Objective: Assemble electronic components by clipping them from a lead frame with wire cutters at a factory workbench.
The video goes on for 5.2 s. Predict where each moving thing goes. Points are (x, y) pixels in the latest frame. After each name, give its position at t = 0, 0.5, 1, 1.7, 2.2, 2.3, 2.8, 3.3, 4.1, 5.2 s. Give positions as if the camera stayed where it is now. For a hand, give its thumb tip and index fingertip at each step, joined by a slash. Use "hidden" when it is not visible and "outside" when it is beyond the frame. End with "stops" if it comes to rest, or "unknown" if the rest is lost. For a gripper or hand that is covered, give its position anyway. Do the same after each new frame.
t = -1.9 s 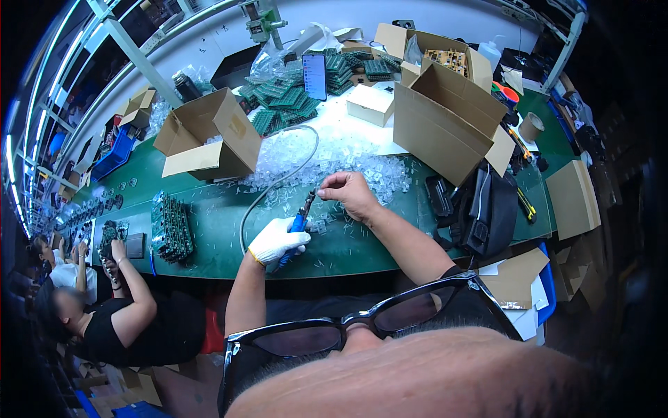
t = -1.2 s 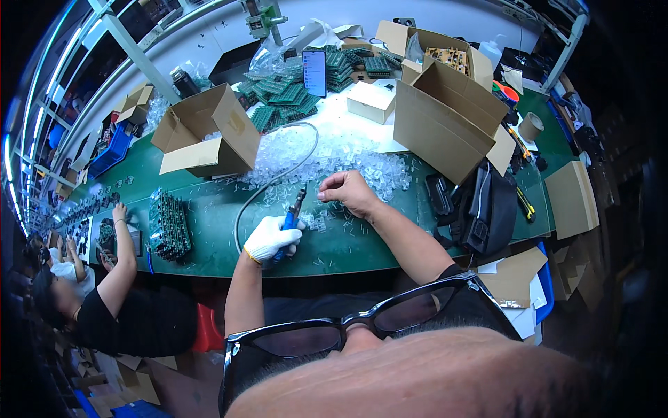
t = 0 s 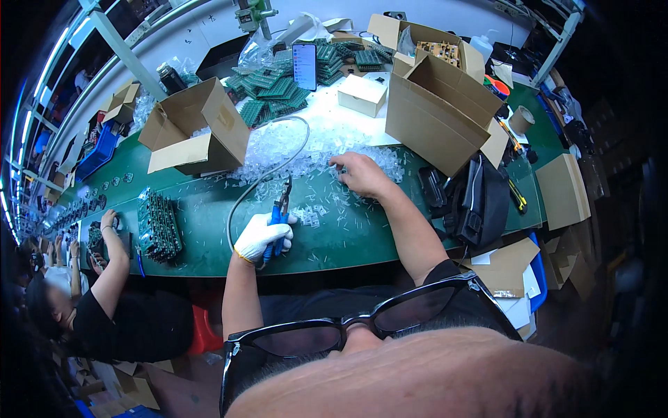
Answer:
small clear plastic component: (337, 167) (313, 176) (312, 184) (308, 193) (313, 179) (311, 180) (312, 185) hidden hidden hidden
right hand: (344, 178)/(334, 165) (319, 184)/(311, 163) (314, 189)/(311, 169) (313, 200)/(307, 183) (317, 183)/(315, 165) (316, 184)/(314, 166) (314, 188)/(312, 173) (339, 201)/(333, 186) (333, 180)/(328, 172) (313, 173)/(308, 171)

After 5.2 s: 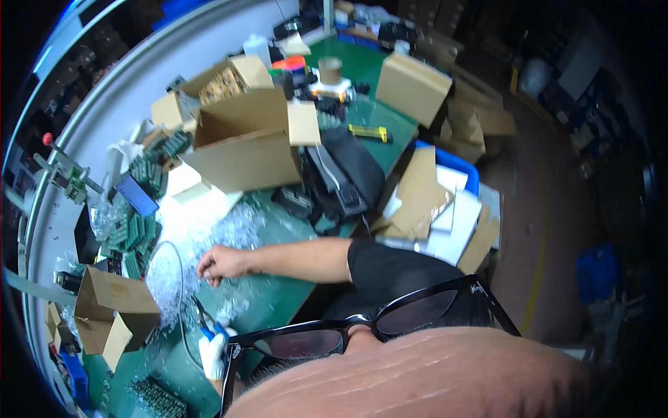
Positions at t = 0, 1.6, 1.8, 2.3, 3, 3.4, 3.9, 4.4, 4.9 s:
small clear plastic component: hidden hidden hidden (217, 258) (210, 283) (207, 288) (205, 289) (209, 292) (221, 294)
left hand: (221, 336)/(225, 327) (236, 330)/(235, 325) (230, 329)/(231, 324) (223, 334)/(226, 323) (225, 330)/(230, 321) (229, 329)/(234, 320) (229, 328)/(233, 319) (237, 327)/(236, 322) (223, 328)/(228, 319)
right hand: (204, 277)/(200, 279) (210, 290)/(207, 287) (212, 291)/(211, 289) (219, 260)/(211, 256) (207, 278)/(206, 277) (206, 284)/(205, 281) (204, 283)/(207, 285) (206, 286)/(209, 286) (222, 293)/(221, 285)

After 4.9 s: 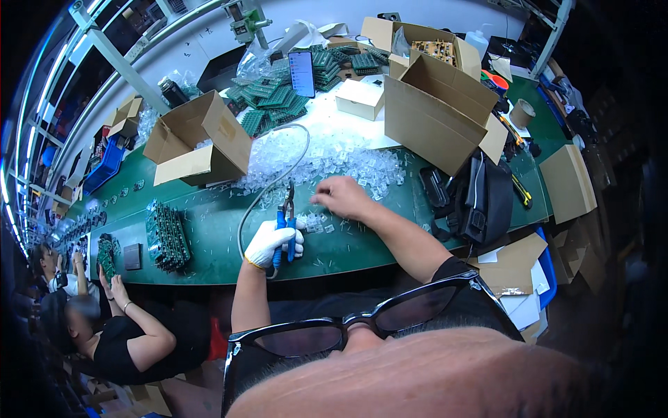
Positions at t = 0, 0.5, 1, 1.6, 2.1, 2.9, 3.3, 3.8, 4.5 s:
small clear plastic component: hidden (337, 167) (325, 179) (310, 190) (310, 219) hidden hidden hidden hidden
small clear plastic component: hidden hidden hidden hidden hidden (331, 171) (312, 184) stops
right hand: (316, 204)/(319, 196) (343, 175)/(336, 165) (323, 175)/(323, 173) (313, 187)/(312, 187) (310, 218)/(312, 210) (332, 172)/(329, 169) (315, 188)/(316, 168) (317, 188)/(314, 166) (312, 191)/(313, 172)

